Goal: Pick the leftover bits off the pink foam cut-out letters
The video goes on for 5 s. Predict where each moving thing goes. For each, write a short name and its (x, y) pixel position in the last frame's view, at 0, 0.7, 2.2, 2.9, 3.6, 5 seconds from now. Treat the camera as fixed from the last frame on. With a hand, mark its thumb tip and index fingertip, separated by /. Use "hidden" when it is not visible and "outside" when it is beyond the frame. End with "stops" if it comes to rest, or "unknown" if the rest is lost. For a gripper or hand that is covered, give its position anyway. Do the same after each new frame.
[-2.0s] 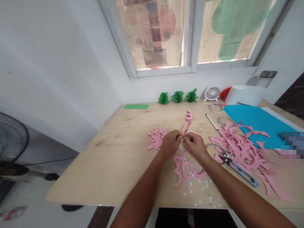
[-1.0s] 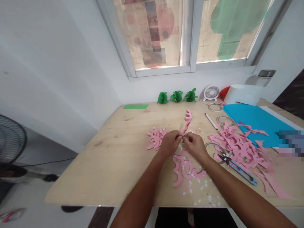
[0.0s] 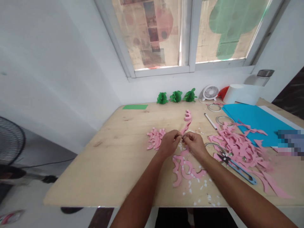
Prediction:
pink curved foam cut-out: (186, 128) (186, 128) (185, 127) (187, 127) (188, 128) (181, 122)
left hand: (180, 138)/(181, 140) (180, 138)/(181, 140) (180, 136)/(181, 139) (180, 137)/(181, 139) (181, 137)/(182, 139) (177, 131)/(176, 135)

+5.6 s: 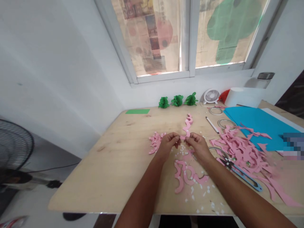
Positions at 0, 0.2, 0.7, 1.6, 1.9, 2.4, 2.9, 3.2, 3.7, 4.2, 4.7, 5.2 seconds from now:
pink curved foam cut-out: (187, 129) (187, 129) (187, 129) (186, 129) (183, 132) (181, 136) (185, 133) stops

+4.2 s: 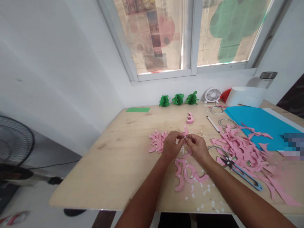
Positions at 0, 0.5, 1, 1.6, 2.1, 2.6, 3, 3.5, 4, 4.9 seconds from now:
pink curved foam cut-out: (186, 133) (186, 134) (186, 134) (187, 134) (184, 135) (183, 137) (180, 139) (182, 143) (182, 147) (184, 147)
left hand: (182, 140)/(185, 139) (182, 139)/(185, 138) (184, 139)/(185, 138) (184, 139)/(185, 139) (178, 137)/(181, 137) (177, 137)/(179, 136) (182, 136)/(180, 130) (185, 141)/(184, 133) (182, 137)/(182, 140) (181, 139)/(184, 138)
right hand: (185, 139)/(185, 142) (185, 139)/(186, 143) (185, 139)/(186, 144) (186, 139)/(187, 144) (187, 139)/(188, 145) (186, 139)/(188, 144) (183, 142)/(184, 148) (186, 138)/(184, 140) (185, 139)/(185, 143) (185, 139)/(186, 142)

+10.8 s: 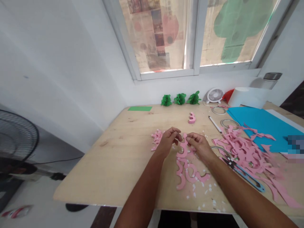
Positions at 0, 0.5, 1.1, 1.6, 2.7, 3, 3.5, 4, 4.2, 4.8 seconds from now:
pink curved foam cut-out: (183, 146) (184, 146) (183, 147) (184, 146) (183, 146) (183, 146) (190, 139) (196, 133) stops
pink curved foam cut-out: (191, 151) (191, 151) (191, 151) (191, 151) (191, 151) (191, 151) (191, 151) (191, 151) (191, 151) (192, 144)
left hand: (179, 133)/(180, 133) (182, 134)/(183, 134) (185, 140)/(183, 138) (185, 140)/(183, 138) (185, 141)/(184, 140) (185, 139)/(184, 139) (176, 137)/(178, 135) (176, 136)/(177, 138) (184, 145)/(186, 146) (186, 151)/(188, 154)
right hand: (186, 138)/(185, 140) (187, 138)/(186, 140) (185, 139)/(186, 142) (186, 139)/(186, 142) (188, 139)/(187, 142) (186, 140)/(186, 141) (194, 133)/(195, 133) (203, 129)/(203, 130) stops

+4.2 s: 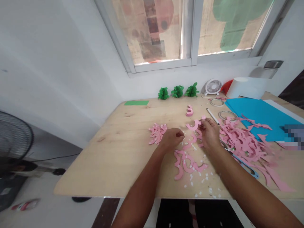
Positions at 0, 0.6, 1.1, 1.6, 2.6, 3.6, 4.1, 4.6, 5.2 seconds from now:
pink curved foam cut-out: (195, 125) (193, 126) (195, 125) (193, 126) (184, 139) (184, 136) stops
pink curved foam cut-out: (190, 143) (188, 136) (183, 129) (180, 125) (178, 133) (177, 129) (174, 124) (173, 125) (183, 136)
left hand: (181, 138)/(183, 138) (184, 143)/(185, 146) (180, 131)/(180, 134) (177, 127)/(175, 130) (177, 131)/(173, 136) (182, 133)/(181, 136) (176, 127)/(173, 127) (172, 126)/(169, 126) (184, 133)/(181, 135)
right hand: (201, 120)/(202, 121) (200, 120)/(201, 122) (202, 120)/(203, 121) (199, 120)/(200, 122) (185, 131)/(187, 132) (187, 128)/(189, 128) (187, 128)/(187, 128) stops

